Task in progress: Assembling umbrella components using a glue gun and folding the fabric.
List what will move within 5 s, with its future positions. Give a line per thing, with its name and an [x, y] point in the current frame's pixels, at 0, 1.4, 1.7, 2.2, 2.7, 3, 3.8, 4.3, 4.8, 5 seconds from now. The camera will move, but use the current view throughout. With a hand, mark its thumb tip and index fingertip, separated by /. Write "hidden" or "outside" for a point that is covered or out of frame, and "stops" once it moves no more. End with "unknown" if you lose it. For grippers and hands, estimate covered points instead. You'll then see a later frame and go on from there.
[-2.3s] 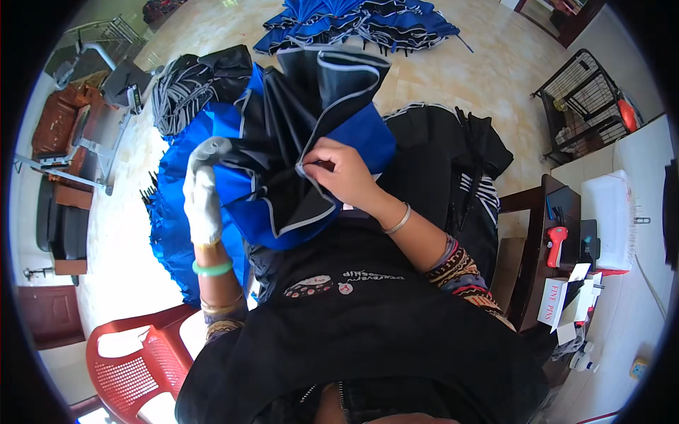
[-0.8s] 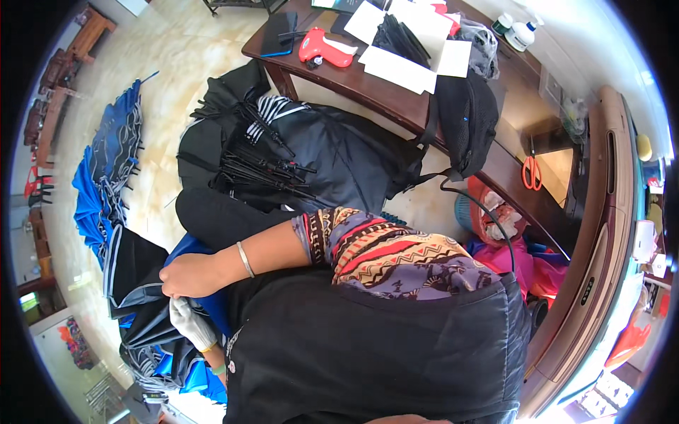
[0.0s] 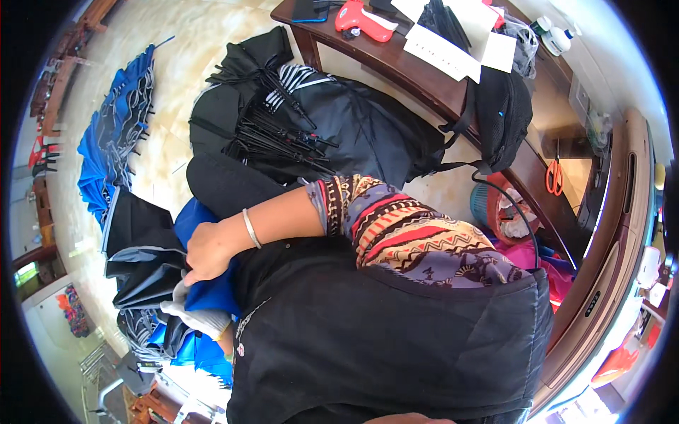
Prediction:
blue and black double-layer umbrella: [164, 260] [170, 289] [169, 302] [162, 307] [174, 293] [173, 291] [167, 288] [179, 281] [170, 288] [170, 296]
left hand: [171, 288]/[187, 280] [188, 334]/[213, 333] [184, 347]/[195, 331] [185, 300]/[163, 296] [197, 268]/[206, 262] [203, 258]/[210, 254] [171, 302]/[189, 286] [191, 346]/[191, 339] [194, 331]/[212, 328] [193, 334]/[204, 318]
right hand: [196, 284]/[209, 266] [137, 206]/[132, 209] [167, 301]/[166, 303] [192, 298]/[185, 301] [200, 254]/[195, 260] [199, 253]/[192, 254] [210, 269]/[215, 260] [215, 207]/[216, 208] [126, 223]/[124, 225] [155, 294]/[152, 296]

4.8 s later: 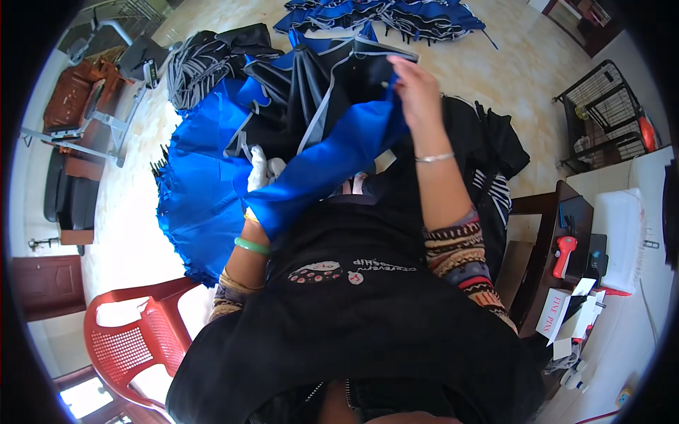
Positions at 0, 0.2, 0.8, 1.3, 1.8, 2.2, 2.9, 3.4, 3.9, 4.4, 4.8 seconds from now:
blue and black double-layer umbrella: [318, 122] [312, 125] [314, 120] [313, 130] [320, 132] [308, 134] [317, 140] [323, 134] [307, 123] [312, 139] [307, 140]
left hand: [256, 152]/[271, 177] [263, 157]/[288, 169] [309, 141]/[316, 125] [355, 168]/[354, 173] [358, 177]/[355, 175] [226, 156]/[262, 159] [233, 149]/[258, 167] [271, 152]/[291, 191] [321, 161]/[322, 139] [357, 165]/[364, 156] [373, 165]/[375, 160]
right hand: [393, 65]/[385, 60] [314, 105]/[308, 100] [332, 151]/[325, 142] [371, 167]/[364, 156] [369, 187]/[366, 181] [416, 135]/[406, 139] [423, 175]/[426, 169] [403, 112]/[398, 100] [325, 165]/[321, 156] [391, 162]/[384, 153] [388, 160]/[385, 152]

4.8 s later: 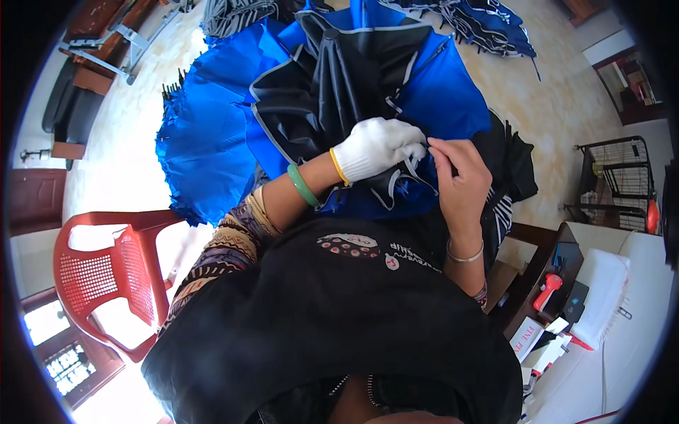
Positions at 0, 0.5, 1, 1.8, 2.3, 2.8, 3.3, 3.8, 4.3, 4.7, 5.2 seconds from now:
blue and black double-layer umbrella: [361, 101] [357, 98] [367, 92] [488, 103] [580, 114] outside hidden hidden outside [399, 63] [478, 157]
left hand: [417, 149]/[418, 144] [416, 160]/[418, 153] [419, 173]/[423, 165] [205, 85]/[215, 43] [408, 157]/[406, 141] [478, 67]/[470, 68] [446, 66]/[449, 67] outside outside [307, 85]/[307, 77] [303, 103]/[301, 57]
right hand: [439, 150]/[439, 141] [440, 171]/[434, 156] [418, 186]/[428, 165] [534, 98]/[524, 95] unknown

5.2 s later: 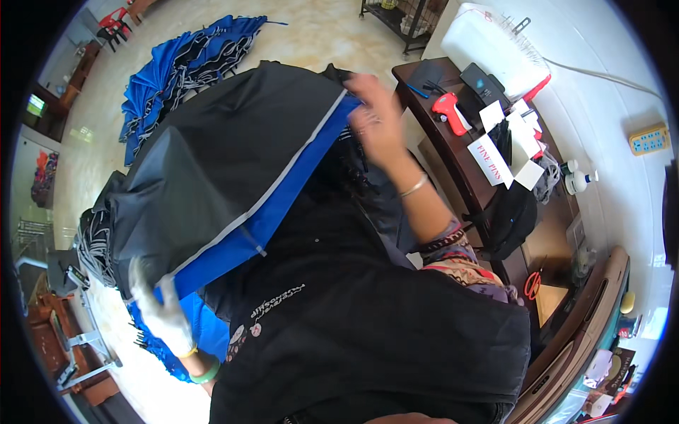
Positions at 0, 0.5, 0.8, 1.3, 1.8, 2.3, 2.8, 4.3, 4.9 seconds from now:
blue and black double-layer umbrella: [228, 180] [216, 191] [197, 198] [201, 195] [217, 187] [208, 204] [213, 186] [220, 187] [222, 193]
red tagging gun: [450, 111] [453, 109] [456, 72] [319, 100] [219, 46] [217, 174] [217, 148] [199, 191] [198, 192]
left hand: [158, 282]/[131, 268] [160, 278]/[144, 245] [70, 211]/[75, 194] [99, 172]/[89, 164] [155, 162]/[167, 167] [159, 181]/[165, 185] [175, 183]/[181, 188] [179, 203]/[185, 211] [179, 204]/[183, 210]
right hand: [352, 121]/[354, 92] [455, 119]/[460, 116] [438, 73]/[433, 71] [315, 112]/[307, 109] [219, 54]/[218, 53] [225, 165]/[229, 176] [212, 145]/[208, 148] [195, 202]/[192, 200] [194, 203]/[189, 201]

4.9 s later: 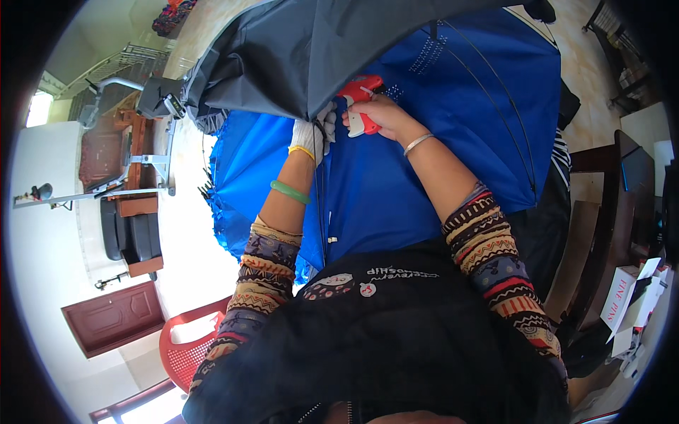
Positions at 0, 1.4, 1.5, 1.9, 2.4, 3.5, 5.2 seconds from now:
blue and black double-layer umbrella: [387, 117] [357, 129] [362, 125] [364, 121] [359, 121] [359, 132] [375, 92]
red tagging gun: [362, 102] [357, 76] [362, 98] [359, 148] [358, 153] [353, 166] [432, 217]
left hand: [330, 101]/[332, 108] [283, 135]/[292, 138] [300, 144]/[301, 144] [323, 151]/[316, 158] [318, 157]/[310, 161] [318, 176]/[314, 176] [180, 35]/[172, 43]
right hand: [349, 108]/[344, 102] [352, 85]/[341, 80] [354, 108]/[343, 104] [352, 161]/[345, 151] [349, 164]/[342, 155] [342, 175]/[336, 173] [412, 241]/[401, 215]

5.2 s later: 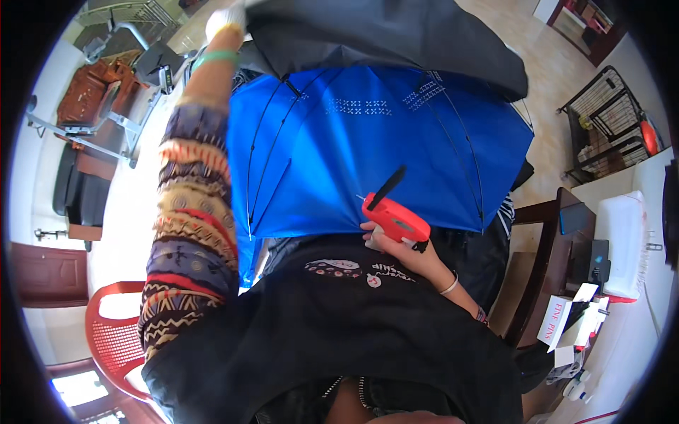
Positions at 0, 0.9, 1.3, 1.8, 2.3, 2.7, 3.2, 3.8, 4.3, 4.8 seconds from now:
blue and black double-layer umbrella: [377, 117] [374, 136] [372, 134] [371, 133] [371, 132] [371, 131] [371, 132] [371, 130] [374, 127] [377, 127]
red tagging gun: [397, 220] [388, 108] [352, 109] [349, 113] [349, 113] [351, 113] [351, 113] [352, 112] [352, 109] [375, 105]
left hand: [239, 6]/[226, 9] [342, 93]/[340, 101] [326, 105]/[323, 111] [320, 106]/[317, 108] [321, 106]/[319, 111] [321, 106]/[319, 110] [320, 106]/[318, 109] [324, 106]/[322, 110] [334, 102]/[332, 107] [294, 81]/[304, 87]
right hand: [377, 237]/[371, 216] [381, 97]/[372, 99] [346, 107]/[341, 103] [340, 113]/[337, 107] [341, 110]/[337, 106] [339, 116]/[339, 110] [341, 114]/[339, 107] [341, 112]/[339, 107] [337, 112]/[334, 109] [370, 104]/[359, 101]

